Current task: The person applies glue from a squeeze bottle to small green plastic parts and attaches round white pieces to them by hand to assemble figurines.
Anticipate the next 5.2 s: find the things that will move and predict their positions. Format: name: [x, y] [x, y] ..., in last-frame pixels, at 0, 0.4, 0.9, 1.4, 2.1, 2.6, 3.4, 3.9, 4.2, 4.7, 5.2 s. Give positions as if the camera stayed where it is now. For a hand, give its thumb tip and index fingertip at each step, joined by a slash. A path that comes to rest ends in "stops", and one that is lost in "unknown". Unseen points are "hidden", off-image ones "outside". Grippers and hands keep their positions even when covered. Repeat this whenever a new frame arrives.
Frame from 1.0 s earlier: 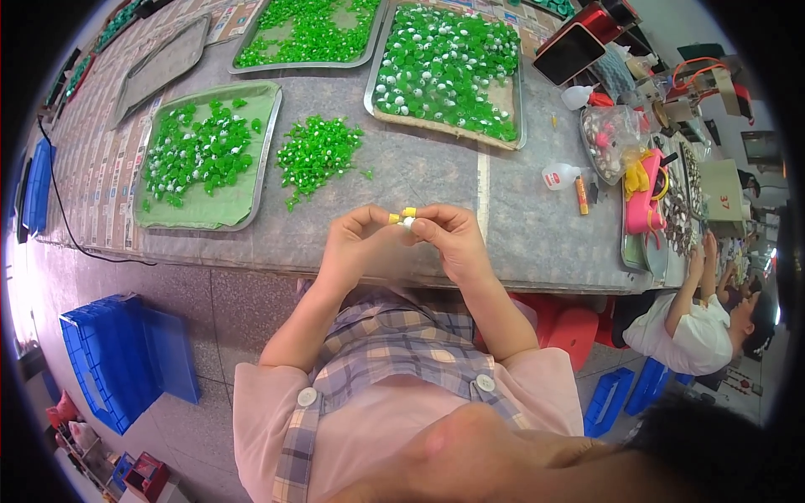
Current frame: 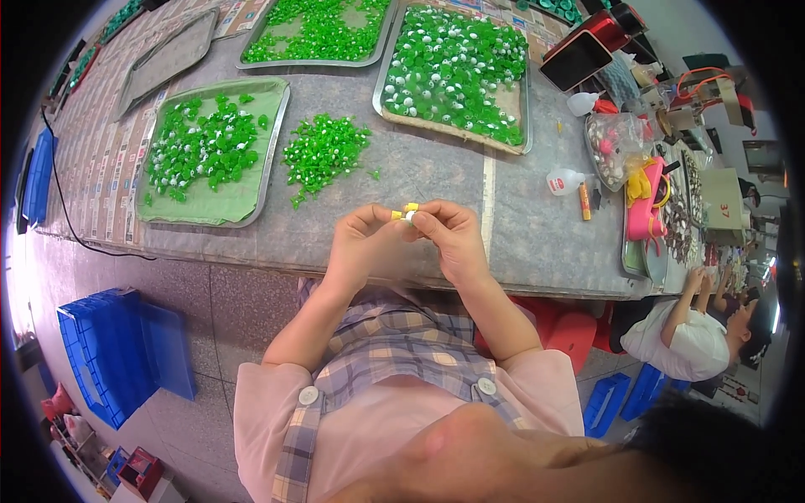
small green plastic part: [375, 174] [375, 174] [375, 174] [375, 174] [375, 174] [390, 187] [414, 210] [417, 215] stops
white glue squeeze bottle: [565, 181] [565, 181] [565, 181] [565, 181] [565, 181] [565, 181] [563, 179] [516, 225] [507, 233] stops
left hand: [402, 222]/[401, 222] [404, 214]/[411, 223] [405, 220]/[411, 233] [410, 228]/[412, 233] [255, 167]/[232, 161] [377, 210]/[378, 195] [403, 209]/[403, 202] [405, 214]/[410, 208] [401, 215]/[403, 213] stops
right hand: [420, 215]/[414, 212] [426, 214]/[419, 211] [426, 216]/[424, 219] [428, 223]/[424, 220] [397, 177]/[399, 168] [405, 189]/[410, 181] [555, 181]/[576, 174] [497, 235]/[517, 217] [500, 246]/[516, 222] [482, 242]/[504, 227] [493, 239]/[510, 224]

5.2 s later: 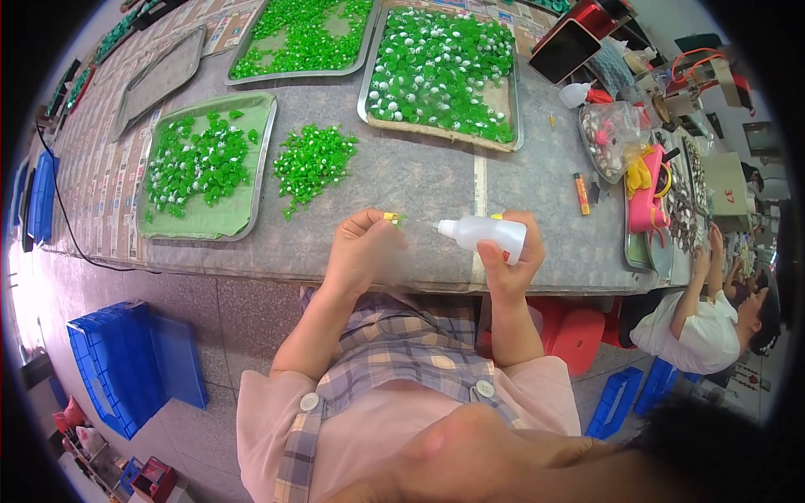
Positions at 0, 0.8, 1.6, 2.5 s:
small green plastic part: [399, 223] [395, 220] [387, 209] [413, 215]
white glue squeeze bottle: [487, 235] [481, 235] [556, 175] [556, 175]
left hand: [386, 219]/[392, 223] [390, 224]/[388, 212] [380, 210]/[378, 201] [404, 220]/[408, 216]
right hand: [480, 241]/[499, 224] [476, 236]/[495, 225] [577, 162]/[598, 153] [434, 211]/[428, 199]

